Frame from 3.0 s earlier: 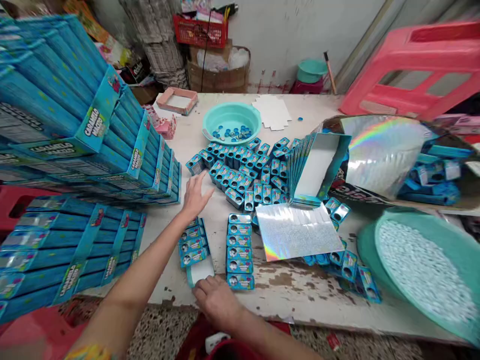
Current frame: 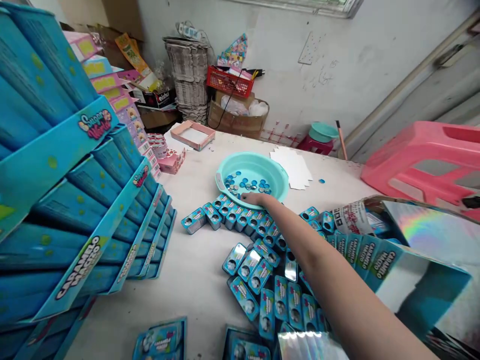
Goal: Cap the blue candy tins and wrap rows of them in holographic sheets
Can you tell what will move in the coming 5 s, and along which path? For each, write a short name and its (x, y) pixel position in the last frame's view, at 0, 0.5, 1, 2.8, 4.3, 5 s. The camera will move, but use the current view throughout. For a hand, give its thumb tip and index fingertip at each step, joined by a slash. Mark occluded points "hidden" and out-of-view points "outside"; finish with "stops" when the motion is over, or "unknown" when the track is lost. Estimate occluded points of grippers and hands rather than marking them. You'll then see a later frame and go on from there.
handful of blue round caps: hidden (250, 203) (265, 203) outside hidden outside
right hand: (241, 204)/(243, 202) (242, 204)/(248, 206) (263, 189)/(257, 203) outside outside outside

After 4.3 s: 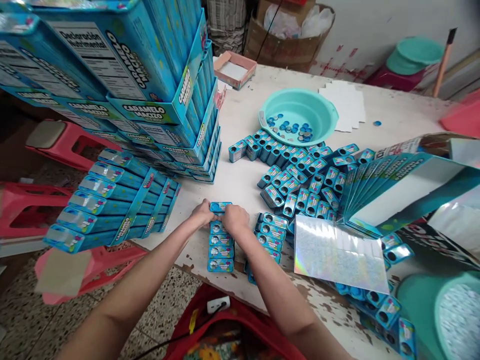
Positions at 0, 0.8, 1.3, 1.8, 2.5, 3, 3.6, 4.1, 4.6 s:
handful of blue round caps: hidden (242, 232) (241, 250) (242, 257) (238, 259) (235, 261) (245, 262) (238, 274) (241, 271)
left hand: (219, 219)/(214, 208) (219, 207)/(217, 200) (212, 230)/(209, 226) unknown
right hand: (220, 216)/(226, 214) (242, 213)/(235, 221) (237, 230)/(231, 234) (239, 235)/(230, 234) (219, 257)/(218, 250) (233, 266)/(232, 253) (231, 261)/(235, 260) (234, 274)/(235, 266) (228, 272)/(232, 266)

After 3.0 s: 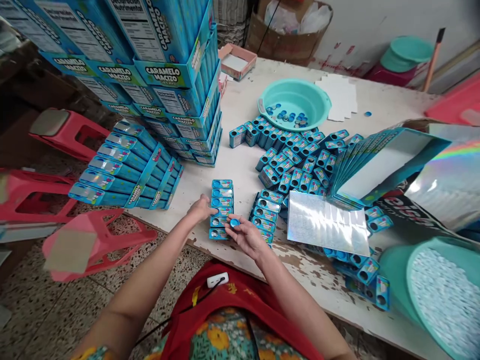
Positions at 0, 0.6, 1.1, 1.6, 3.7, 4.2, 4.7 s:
handful of blue round caps: (234, 223) (243, 225) (237, 233) (239, 234) hidden hidden hidden
handful of blue round caps: hidden hidden hidden hidden hidden (276, 111) (281, 141)
left hand: (219, 211)/(211, 202) (222, 212)/(217, 200) (216, 222)/(211, 215) (221, 223)/(214, 209) unknown
right hand: (232, 226)/(231, 217) (230, 223)/(234, 225) (233, 232)/(234, 228) (228, 233)/(231, 231) (280, 108)/(283, 103) (273, 110)/(275, 114) (286, 126)/(277, 133)

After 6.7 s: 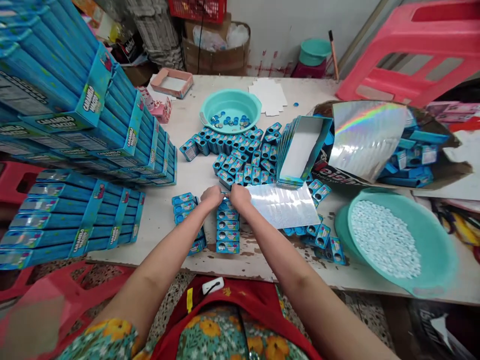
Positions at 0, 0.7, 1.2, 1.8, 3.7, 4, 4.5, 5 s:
handful of blue round caps: hidden (233, 221) (233, 222) (242, 225) hidden hidden (223, 250) hidden
left hand: (226, 197)/(221, 198) (231, 219)/(234, 217) (230, 216)/(233, 217) (224, 217)/(217, 209) (223, 225)/(219, 212) (219, 224)/(216, 213) (223, 247)/(229, 245) (222, 247)/(216, 233)
right hand: (227, 196)/(232, 193) (229, 213)/(228, 216) (232, 213)/(230, 219) (241, 216)/(237, 218) unknown

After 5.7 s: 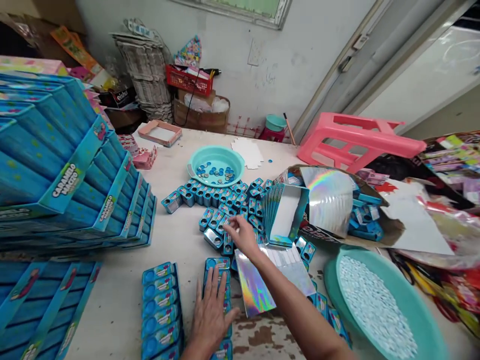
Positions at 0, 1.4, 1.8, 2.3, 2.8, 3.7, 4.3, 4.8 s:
holographic sticker sheet: (271, 279) (280, 292) (278, 303) (278, 299) (280, 298) (276, 288) stops
small holographic sticker strip: hidden hidden hidden hidden hidden (227, 299) (154, 273) (157, 272)
left hand: (233, 304)/(229, 271) (263, 269)/(260, 266) (272, 269)/(268, 269) (269, 266)/(267, 266) (269, 264)/(267, 265) (225, 301)/(223, 301) (140, 282)/(139, 280) (145, 282)/(146, 278)
right hand: (226, 225)/(229, 223) (292, 275)/(292, 265) (277, 269)/(273, 257) (280, 280)/(279, 264) (280, 281)/(276, 268) (235, 295)/(237, 297) (160, 271)/(161, 276) (178, 268)/(177, 258)

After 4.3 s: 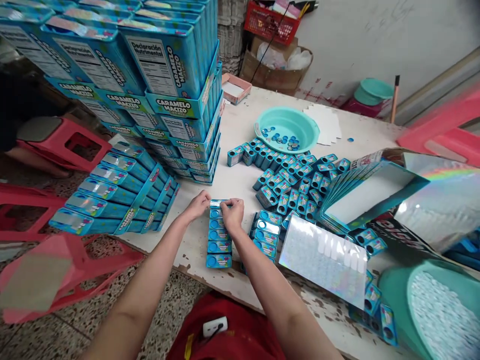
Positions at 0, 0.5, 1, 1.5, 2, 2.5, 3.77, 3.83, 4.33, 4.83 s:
small holographic sticker strip: hidden hidden hidden hidden hidden (320, 232) (329, 236) (314, 240) (216, 215) (220, 213)
left hand: (211, 202)/(209, 201) (212, 205)/(211, 203) (313, 231)/(311, 219) (312, 231)/(312, 220) (312, 232)/(312, 221) (313, 231)/(312, 221) (330, 245)/(330, 230) (318, 245)/(316, 240) (212, 217)/(211, 215) (210, 220)/(209, 216)
right hand: (224, 201)/(224, 205) (240, 204)/(240, 197) (324, 236)/(328, 226) (321, 237)/(327, 228) (321, 238)/(322, 228) (321, 236)/(324, 230) (342, 245)/(340, 248) (326, 242)/(326, 245) (223, 213)/(223, 216) (229, 213)/(231, 210)

